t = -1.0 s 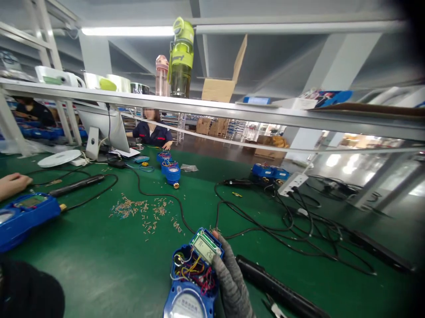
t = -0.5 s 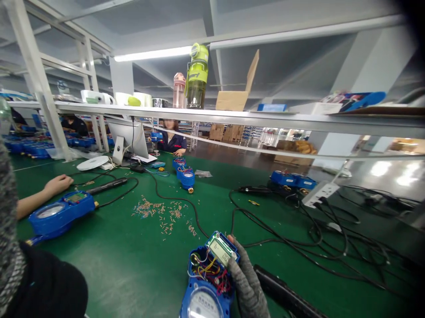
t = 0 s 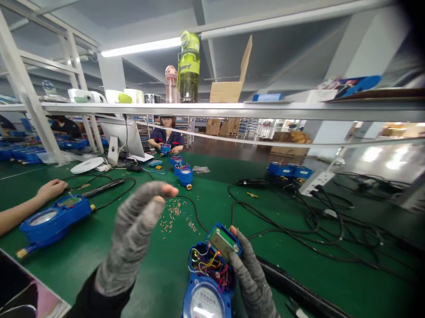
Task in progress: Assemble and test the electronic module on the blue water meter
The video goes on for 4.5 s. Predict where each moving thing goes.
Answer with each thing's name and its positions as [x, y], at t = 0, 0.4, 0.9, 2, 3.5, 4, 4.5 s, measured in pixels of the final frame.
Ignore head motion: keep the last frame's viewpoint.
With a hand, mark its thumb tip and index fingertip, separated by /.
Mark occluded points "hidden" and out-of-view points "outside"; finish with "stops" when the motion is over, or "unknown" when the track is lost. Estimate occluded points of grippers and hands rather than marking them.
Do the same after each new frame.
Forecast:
right hand: [234, 252]/[233, 230] [235, 252]/[233, 232] [237, 256]/[238, 234] [236, 261]/[243, 235] [235, 261]/[240, 235] [234, 261]/[237, 236] [237, 256]/[237, 234]

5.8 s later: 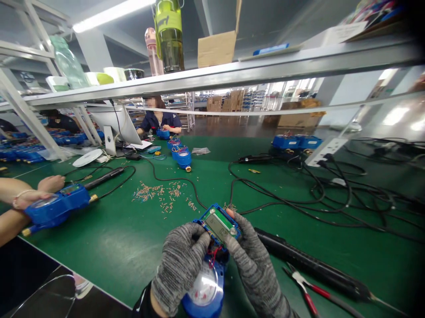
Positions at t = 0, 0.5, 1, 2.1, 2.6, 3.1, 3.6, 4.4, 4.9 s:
left hand: [207, 231]/[208, 236] [208, 237]/[210, 239] [205, 232]/[208, 235] [206, 243]/[209, 242] [203, 233]/[205, 235] [206, 231]/[208, 235] [209, 231]/[210, 241] [204, 232]/[203, 232] [206, 235]/[208, 238]

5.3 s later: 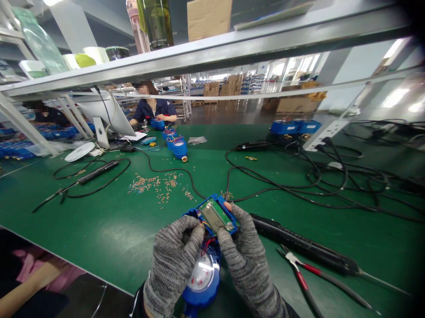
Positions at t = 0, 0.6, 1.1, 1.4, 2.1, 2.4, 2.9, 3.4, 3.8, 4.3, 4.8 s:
LCD module in blue casing: [217, 216] [216, 217] [220, 219] [221, 220] [223, 221] [222, 222] [223, 222] [224, 223] [218, 224] [209, 215] [206, 214]
left hand: [202, 226]/[203, 229] [206, 224]/[204, 234] [208, 230]/[210, 237] [207, 233]/[211, 235] [204, 234]/[207, 229] [203, 234]/[206, 229] [204, 237]/[206, 230] [203, 233]/[196, 224] [215, 250]/[221, 199] [212, 240]/[213, 201] [209, 232]/[203, 201]
right hand: [223, 227]/[227, 206] [222, 228]/[227, 207] [220, 229]/[227, 207] [221, 229]/[226, 203] [220, 230]/[225, 206] [220, 231]/[224, 208] [220, 232]/[226, 210] [221, 233]/[225, 209] [218, 235]/[220, 207] [210, 218]/[208, 201] [215, 241]/[224, 228]

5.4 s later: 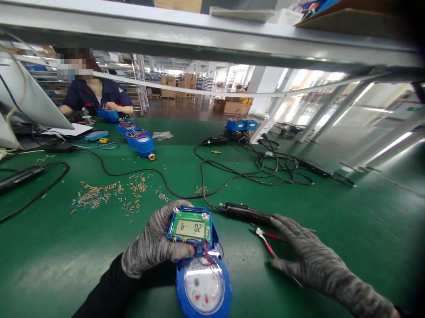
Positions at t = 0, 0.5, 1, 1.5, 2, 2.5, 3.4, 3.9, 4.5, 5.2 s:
LCD module in blue casing: [191, 227] [187, 226] [197, 237] [199, 237] [197, 231] [198, 232] [199, 237] stops
red-handled cutting pliers: [269, 240] [271, 246] [292, 241] [246, 248] [236, 254] [234, 253] [234, 253] [236, 251] stops
left hand: [193, 255]/[191, 208] [179, 252]/[194, 211] [187, 256]/[210, 224] [190, 259]/[210, 231] [144, 142]/[150, 143] unknown
right hand: [270, 253]/[268, 219] [287, 259]/[270, 239] [282, 238]/[274, 224] [241, 214]/[227, 211] [237, 215]/[225, 214] [234, 215]/[223, 214] [249, 217]/[231, 220] [241, 214]/[229, 217] [240, 215]/[229, 218] [242, 222]/[230, 221]

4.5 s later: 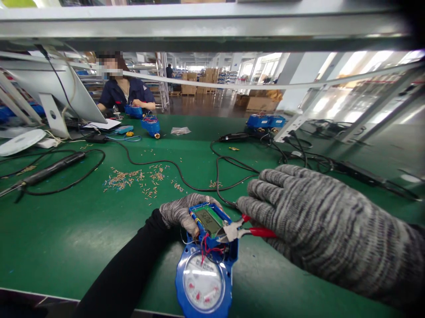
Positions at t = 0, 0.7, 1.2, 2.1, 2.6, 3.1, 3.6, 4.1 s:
blue water meter body: [205, 271] [205, 271] [205, 271] [205, 271] [205, 271] [205, 271] [205, 271] [225, 277]
red-handled cutting pliers: [243, 230] [245, 230] [244, 231] [245, 232] [246, 232] [267, 222] [293, 249] [317, 252]
left hand: [195, 237]/[223, 214] [195, 237]/[225, 214] [194, 237]/[224, 213] [196, 238]/[226, 216] [196, 239]/[225, 215] [196, 241]/[223, 212] [208, 251]/[219, 208] [220, 253]/[212, 206]
right hand: [253, 204]/[241, 206] [255, 212]/[242, 210] [258, 215]/[246, 214] [252, 224]/[242, 216] [251, 224]/[244, 215] [261, 224]/[257, 220] [288, 251]/[295, 235] [255, 242]/[249, 241]

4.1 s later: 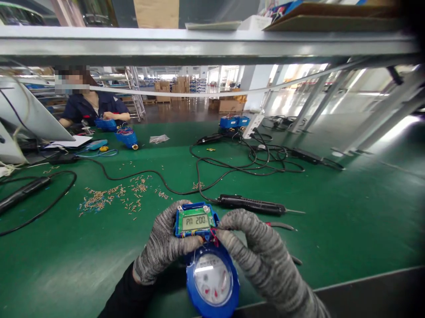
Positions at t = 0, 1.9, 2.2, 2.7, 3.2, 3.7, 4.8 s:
blue water meter body: [211, 269] hidden hidden hidden [210, 270] [210, 276] [210, 278]

